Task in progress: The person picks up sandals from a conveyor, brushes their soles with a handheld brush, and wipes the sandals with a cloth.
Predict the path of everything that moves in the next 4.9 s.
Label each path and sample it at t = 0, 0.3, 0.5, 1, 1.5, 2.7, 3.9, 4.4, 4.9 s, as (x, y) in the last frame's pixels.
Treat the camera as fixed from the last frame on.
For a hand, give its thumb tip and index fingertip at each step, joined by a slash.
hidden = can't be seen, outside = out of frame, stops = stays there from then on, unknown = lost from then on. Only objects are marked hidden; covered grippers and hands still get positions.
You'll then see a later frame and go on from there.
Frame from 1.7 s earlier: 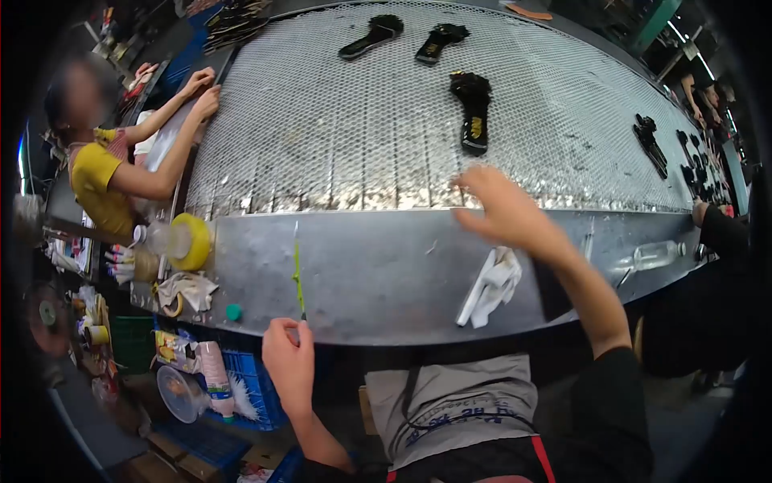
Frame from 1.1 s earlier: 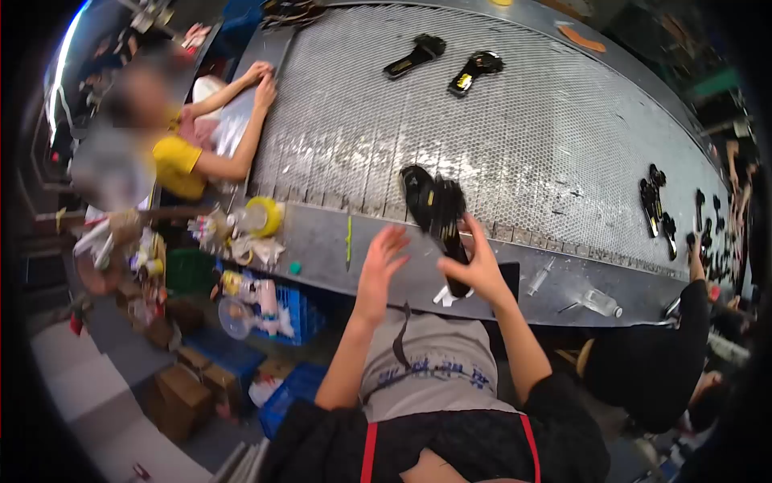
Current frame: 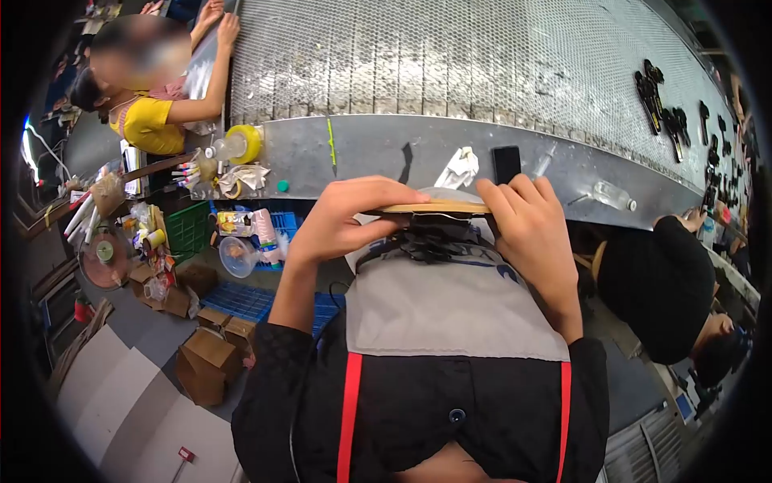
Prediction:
black flower sandal: (434, 222) (437, 234) (438, 245) (510, 133) (480, 229) (485, 263) (493, 249) (334, 151) (331, 189)
left hand: (396, 225)/(420, 199) (397, 240)/(425, 213) (403, 239)/(430, 223) (454, 186)/(451, 127) (444, 225)/(481, 207) (470, 282)/(497, 280) (481, 235)/(511, 232) (315, 149)/(321, 123) (296, 201)/(311, 183)
right hand: (492, 221)/(485, 196) (482, 233)/(475, 215) (477, 238)/(473, 228) (498, 192)/(504, 148) (528, 235)/(519, 209) (526, 280)/(526, 272) (582, 261)/(579, 260) (536, 194)/(541, 186) (499, 183)/(526, 161)

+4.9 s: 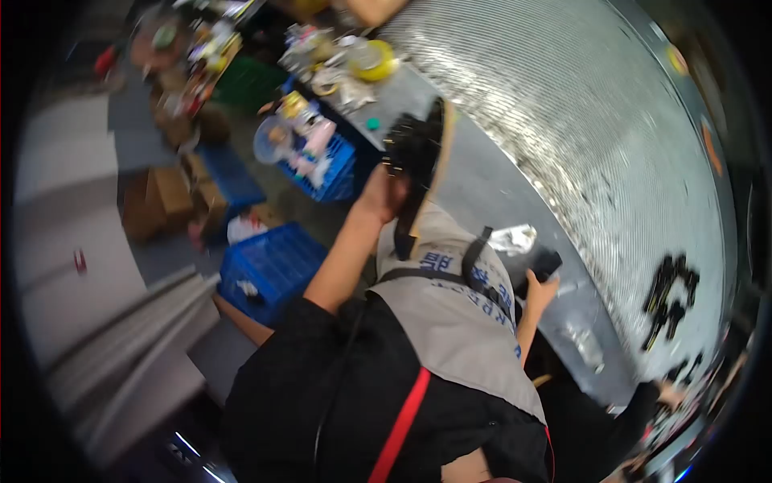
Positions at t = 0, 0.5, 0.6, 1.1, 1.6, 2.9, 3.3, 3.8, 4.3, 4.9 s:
black flower sandal: (422, 167) (337, 226) (326, 247) (329, 300) (330, 292) (420, 196) (452, 254) (502, 283) (558, 322) (547, 320)
black smartphone: (543, 268) (383, 177) (353, 178) (330, 128) (348, 136) hidden hidden hidden hidden hidden
left hand: (395, 150)/(418, 148) (322, 210)/(335, 207) (308, 231)/(321, 226) (318, 289)/(323, 282) (316, 277)/(328, 273) (360, 145)/(429, 135) (468, 248)/(484, 255) (525, 277)/(532, 273) (524, 335)/(531, 325) (500, 313)/(514, 306)
right hand: (529, 272)/(559, 274) (384, 199)/(398, 173) (348, 181)/(365, 168) (333, 125)/(335, 126) (353, 142)/(356, 149) (458, 269)/(468, 245) (476, 301)/(481, 287) (530, 345)/(531, 326) (563, 391)/(577, 369) (536, 389)/(540, 377)

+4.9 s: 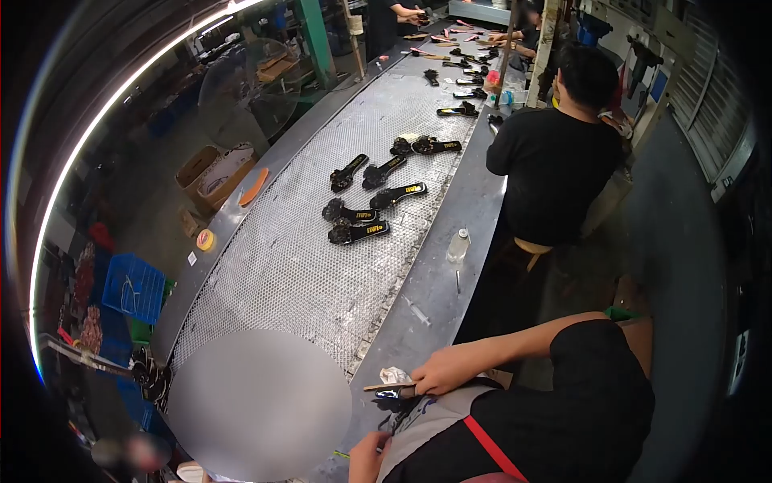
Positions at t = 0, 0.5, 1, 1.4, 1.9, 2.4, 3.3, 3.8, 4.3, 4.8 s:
black flower sandal: (396, 394) (400, 383) (357, 395) (350, 399) (308, 352) (279, 349) stops
white cloth: (393, 377) (393, 377) (393, 377) (393, 377) (393, 377) (393, 377) (387, 357) (389, 382) (392, 393) (375, 413)
white stick: hidden hidden hidden hidden hidden (395, 368) (381, 367) (349, 438) (317, 468) (317, 468)
clear plastic syringe: (419, 313) (419, 313) (419, 313) (419, 313) (424, 304) (430, 296) hidden hidden hidden (407, 367)
left hand: (389, 444)/(385, 434) (393, 428)/(390, 425) (310, 408)/(309, 380) (284, 399)/(291, 389) (265, 364)/(267, 356) (392, 375)/(390, 376) (393, 370)/(386, 370) (355, 440)/(350, 442) (359, 429)/(342, 424) (372, 415)/(369, 410)
right hand: (435, 393)/(425, 393) (431, 381)/(425, 379) (396, 385)/(386, 368) (391, 383)/(373, 367) (365, 282)/(360, 278) (422, 302)/(429, 294) (394, 369)/(395, 367) (396, 381)/(393, 377) (396, 397)/(391, 392) (407, 382)/(410, 377)

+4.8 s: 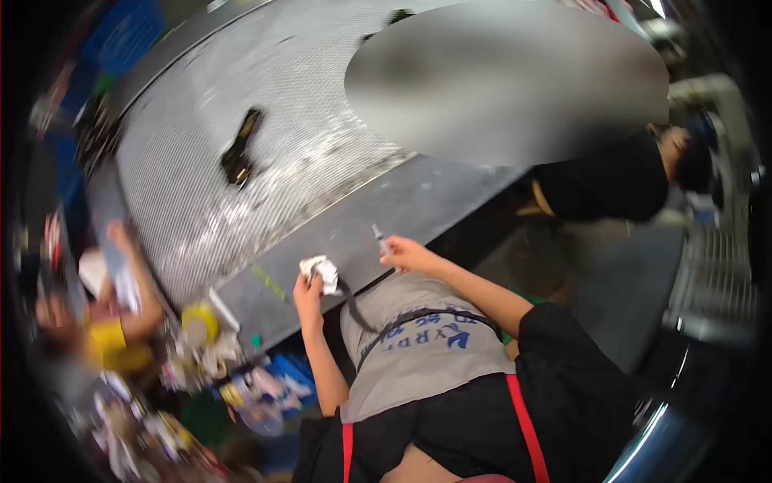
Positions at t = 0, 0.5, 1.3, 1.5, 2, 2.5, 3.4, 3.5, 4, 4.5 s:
white cloth: (320, 273) (421, 202) (438, 192) stops
clear plastic syringe: (381, 240) (409, 220) (446, 195) stops
wooden stool: hidden hidden (425, 286) (431, 294) (479, 261) hidden hidden hidden hidden hidden
left hand: (319, 276)/(318, 267) (409, 213)/(398, 193) (401, 236)/(406, 204) (405, 233)/(406, 202) (410, 227)/(404, 199) (426, 229)/(409, 218) (619, 235)/(619, 198) (631, 241)/(634, 215) (645, 220)/(646, 208) (636, 264)/(633, 262)
right hand: (381, 261)/(385, 256) (442, 218)/(447, 206) (444, 285)/(445, 274) (447, 292)/(450, 282) (501, 250)/(502, 244) (506, 220)/(502, 221) (577, 158)/(565, 158) (582, 160)/(569, 160) (581, 164)/(574, 161) (599, 163)/(596, 162)

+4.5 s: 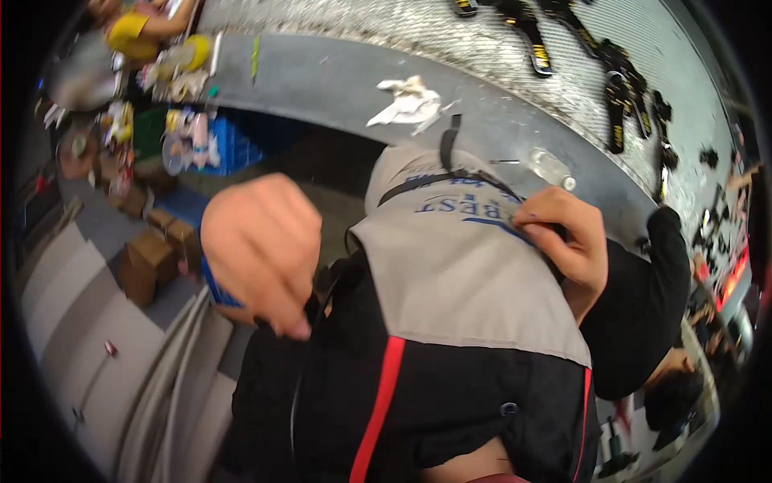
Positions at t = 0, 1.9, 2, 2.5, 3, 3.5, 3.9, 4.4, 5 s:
right hand: (533, 230)/(524, 218) (504, 323)/(500, 283) (511, 306)/(503, 270) (512, 259)/(497, 223) (432, 252)/(429, 236) (523, 250)/(513, 241) (524, 216)/(496, 171) (527, 234)/(502, 200) (532, 255)/(494, 207)

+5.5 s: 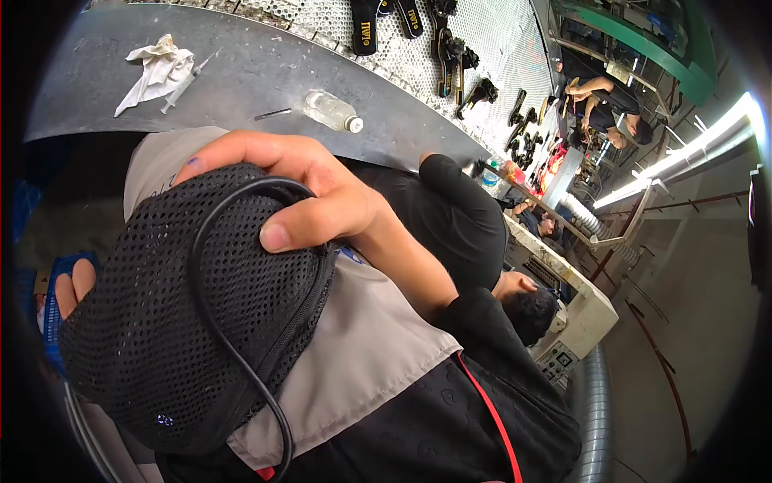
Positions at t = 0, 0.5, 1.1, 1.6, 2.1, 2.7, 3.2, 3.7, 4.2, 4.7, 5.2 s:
black flower sandal: outside outside outside outside outside outside (266, 83) (193, 56) (248, 64) (291, 76) (367, 87)
left hand: (80, 310)/(106, 252) (62, 284)/(71, 266) (125, 329)/(141, 312) (128, 308)/(135, 298) (92, 202)/(94, 201) unknown
right hand: (264, 247)/(184, 175) (161, 205)/(147, 170) (147, 336)/(149, 318) (143, 352)/(127, 321) (241, 11)/(250, 4) (235, 20)/outside (342, 152)/(382, 104) (362, 234)/(353, 213) (343, 237)/(339, 220) (433, 208)/(419, 164) (540, 82)/(519, 61)

